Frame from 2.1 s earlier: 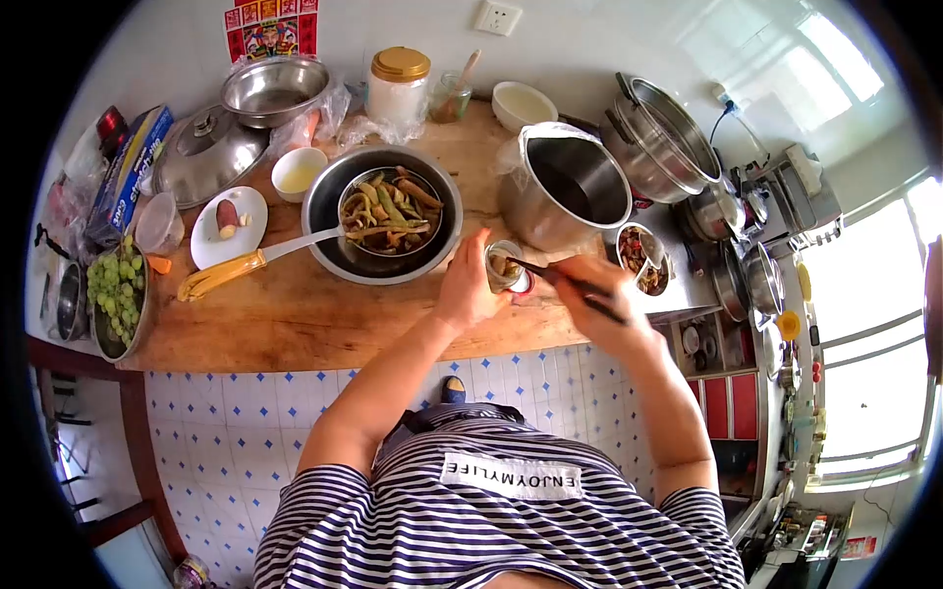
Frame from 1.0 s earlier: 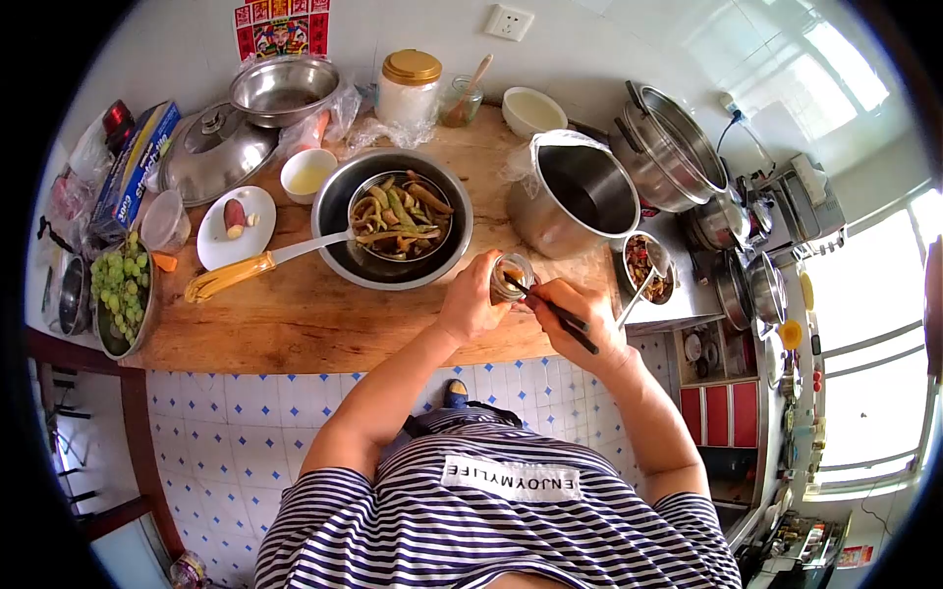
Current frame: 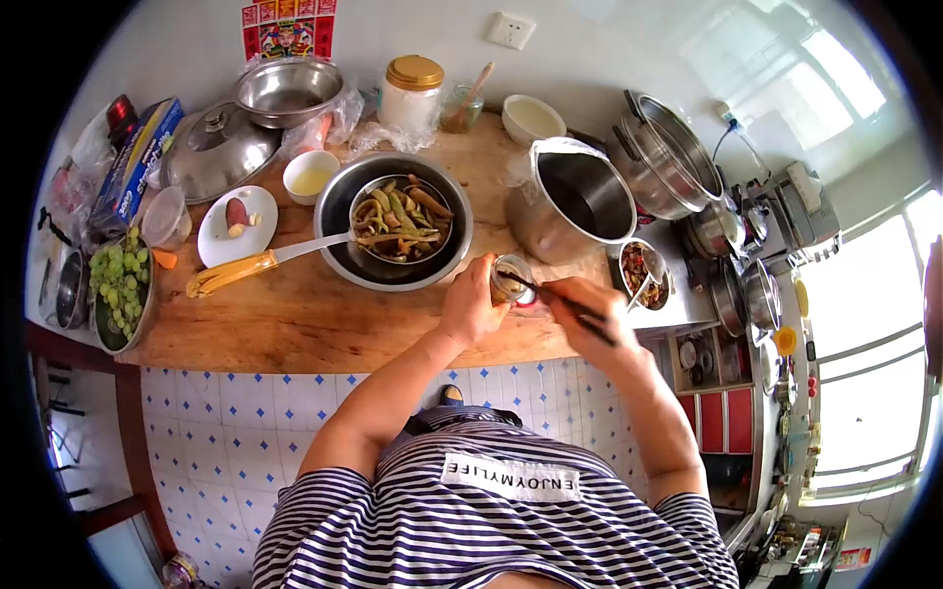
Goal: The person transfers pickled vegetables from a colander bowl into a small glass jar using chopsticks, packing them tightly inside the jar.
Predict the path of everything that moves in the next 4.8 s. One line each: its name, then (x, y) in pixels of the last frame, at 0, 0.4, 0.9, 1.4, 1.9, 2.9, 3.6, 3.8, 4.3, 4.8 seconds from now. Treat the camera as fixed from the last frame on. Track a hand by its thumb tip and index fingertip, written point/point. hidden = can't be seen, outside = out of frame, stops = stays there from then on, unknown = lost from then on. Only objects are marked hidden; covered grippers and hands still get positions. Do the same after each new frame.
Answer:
small glass jar: (508, 278) (494, 295) (395, 318) (362, 243) (403, 203) (361, 236) (393, 202) (409, 204) (387, 221) (340, 296)
pair of dark chopsticks: (560, 302) (576, 295) (490, 229) (513, 186) (512, 182) (487, 191) (549, 160) (516, 176) (542, 167) (417, 273)
left hand: (506, 300)/(493, 254) (494, 316)/(477, 273) (411, 336)/(373, 298) (377, 271)/(336, 228) (410, 235)/(377, 196) (385, 258)/(339, 219) (398, 228)/(364, 184) (413, 228)/(385, 186) (408, 248)/(360, 206) (365, 312)/(317, 285)
right hand: (553, 303)/(551, 293) (582, 302)/(574, 284) (484, 205)/(473, 216) (552, 163)/(534, 178) (526, 164)/(515, 173) (497, 167)/(487, 177) (562, 124)/(540, 138) (494, 148)/(503, 169) (592, 107)/(551, 134) (417, 255)/(407, 258)

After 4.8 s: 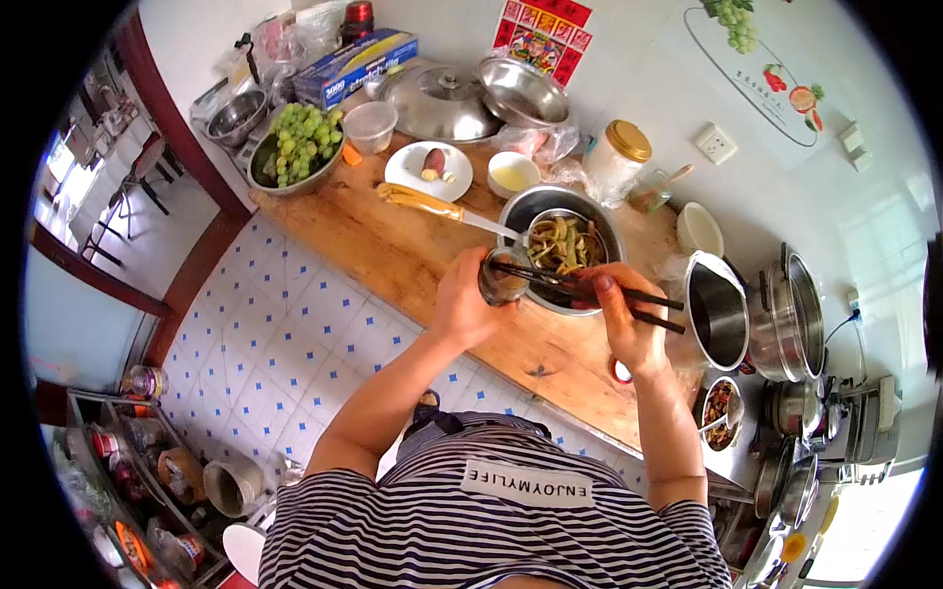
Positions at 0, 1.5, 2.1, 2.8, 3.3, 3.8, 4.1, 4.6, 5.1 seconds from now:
small glass jar: (504, 275) (477, 266) (484, 269) (492, 272) stops
pair of dark chopsticks: (586, 290) (564, 275) (633, 267) (639, 247) (633, 251) (638, 261) (643, 252) (582, 285) (564, 265)
left hand: (514, 300)/(492, 255) (490, 284)/(461, 247) (496, 284)/(466, 248) (500, 294)/(476, 250) stops
right hand: (597, 277)/(584, 277) (581, 261)/(566, 260) (669, 256)/(648, 259) (684, 242)/(664, 250) (675, 240)/(661, 244) (664, 240)/(645, 251) (669, 235)/(654, 246) (585, 282)/(581, 277) (585, 235)/(566, 244)

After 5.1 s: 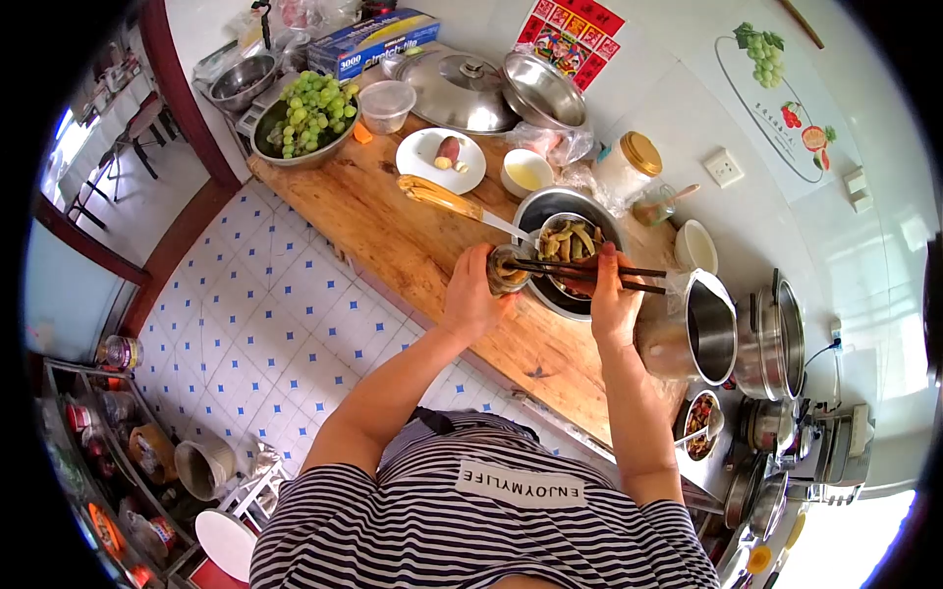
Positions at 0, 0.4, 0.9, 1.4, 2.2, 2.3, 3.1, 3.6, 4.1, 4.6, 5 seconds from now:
pair of dark chopsticks: (584, 272) (597, 273) (550, 316) (552, 334) (540, 332) (539, 327) (572, 325) (622, 282) (641, 279) (598, 297) (614, 293)
right hand: (609, 246)/(586, 252) (613, 255)/(598, 259) (553, 315)/(549, 312) (539, 343)/(546, 331) (531, 336)/(538, 322) (532, 332)/(534, 323) (560, 334)/(564, 316) (640, 269)/(626, 276) (673, 273)/(656, 280) (626, 280)/(606, 288) (661, 274)/(635, 279)

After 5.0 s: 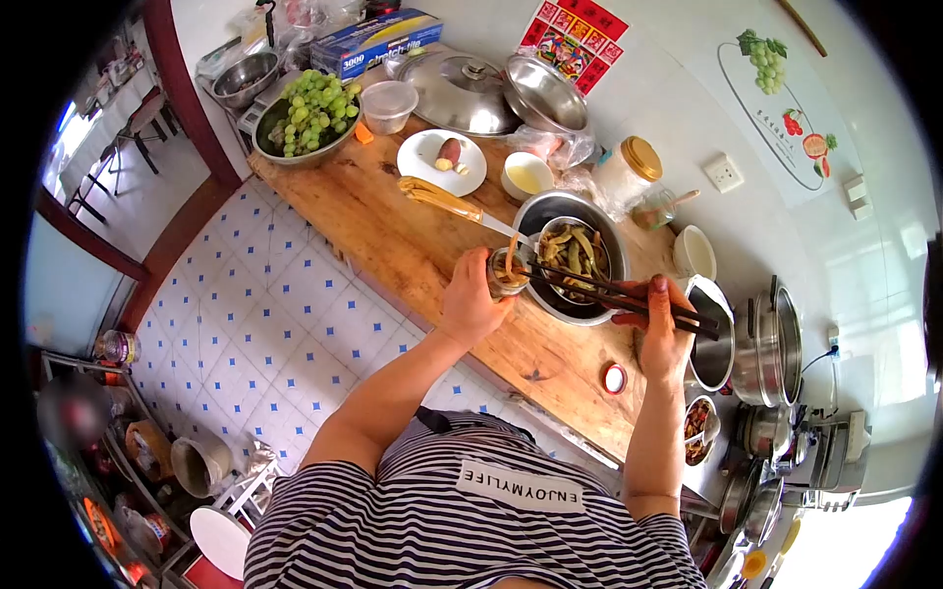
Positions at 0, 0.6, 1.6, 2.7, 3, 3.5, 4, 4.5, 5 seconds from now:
pair of dark chopsticks: (613, 297) (590, 306) (562, 318) (589, 311) (564, 320) (570, 329) (640, 317) (622, 295) (613, 308)
right hand: (659, 280)/(634, 284) (619, 295)/(600, 296) (554, 319)/(557, 314) (618, 307)/(600, 300) (571, 319)/(566, 309) (574, 324)/(572, 318) (658, 304)/(643, 305) (645, 288)/(629, 292) (657, 302)/(636, 302)

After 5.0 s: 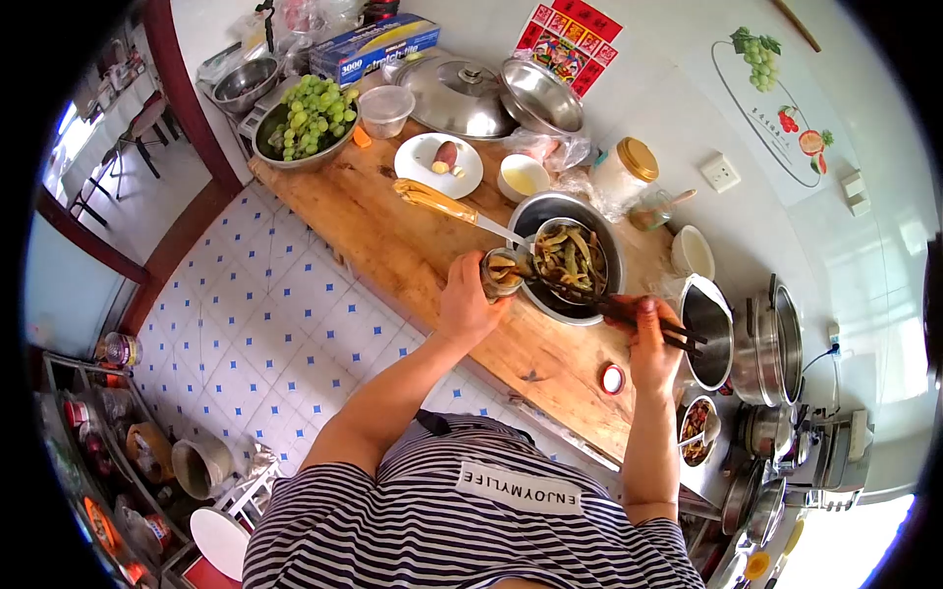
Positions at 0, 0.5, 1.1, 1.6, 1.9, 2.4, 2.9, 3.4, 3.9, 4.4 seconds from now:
pair of dark chopsticks: (607, 306) (593, 274) (588, 271) (608, 262) (624, 262) (617, 263) (628, 266) (595, 279) (593, 285) (606, 284)
right hand: (650, 299)/(630, 299) (610, 254)/(597, 258) (589, 251)/(579, 259) (613, 254)/(605, 251) (634, 244)/(623, 253) (634, 246)/(624, 248) (652, 251)/(637, 256) (624, 259)/(606, 265) (608, 270)/(597, 272) (625, 270)/(613, 276)

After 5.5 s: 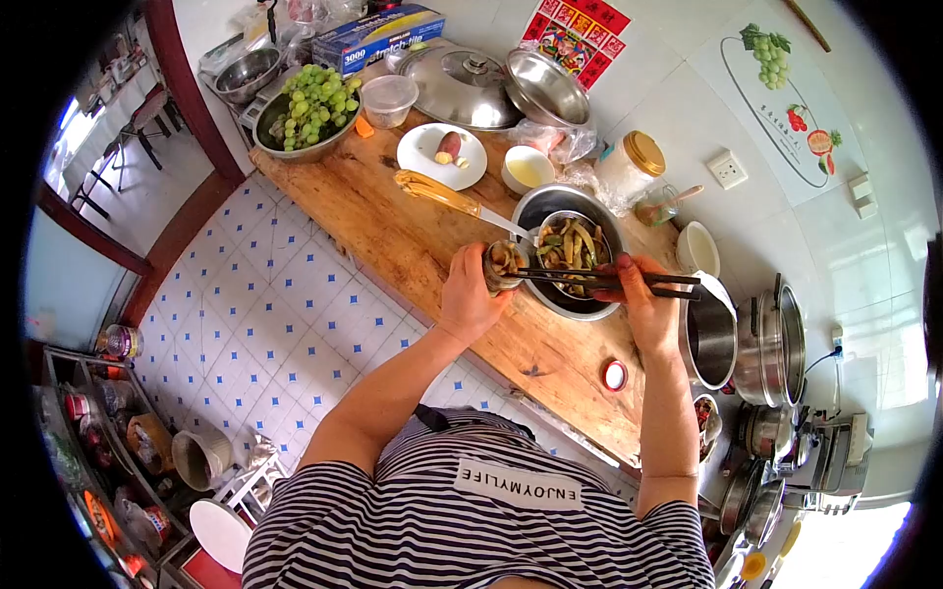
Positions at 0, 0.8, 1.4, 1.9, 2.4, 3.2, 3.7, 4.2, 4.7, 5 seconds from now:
pair of dark chopsticks: (601, 280) (569, 316) (559, 323) (572, 329) (537, 330) (548, 331) (550, 325) (605, 288) (636, 283) (655, 274)
right hand: (623, 259)/(607, 264) (570, 316)/(571, 306) (551, 340)/(556, 329) (570, 343)/(576, 330) (526, 340)/(533, 327) (538, 343)/(544, 330) (540, 329)/(546, 316) (616, 276)/(610, 272) (673, 277)/(652, 282) (695, 275)/(678, 277)

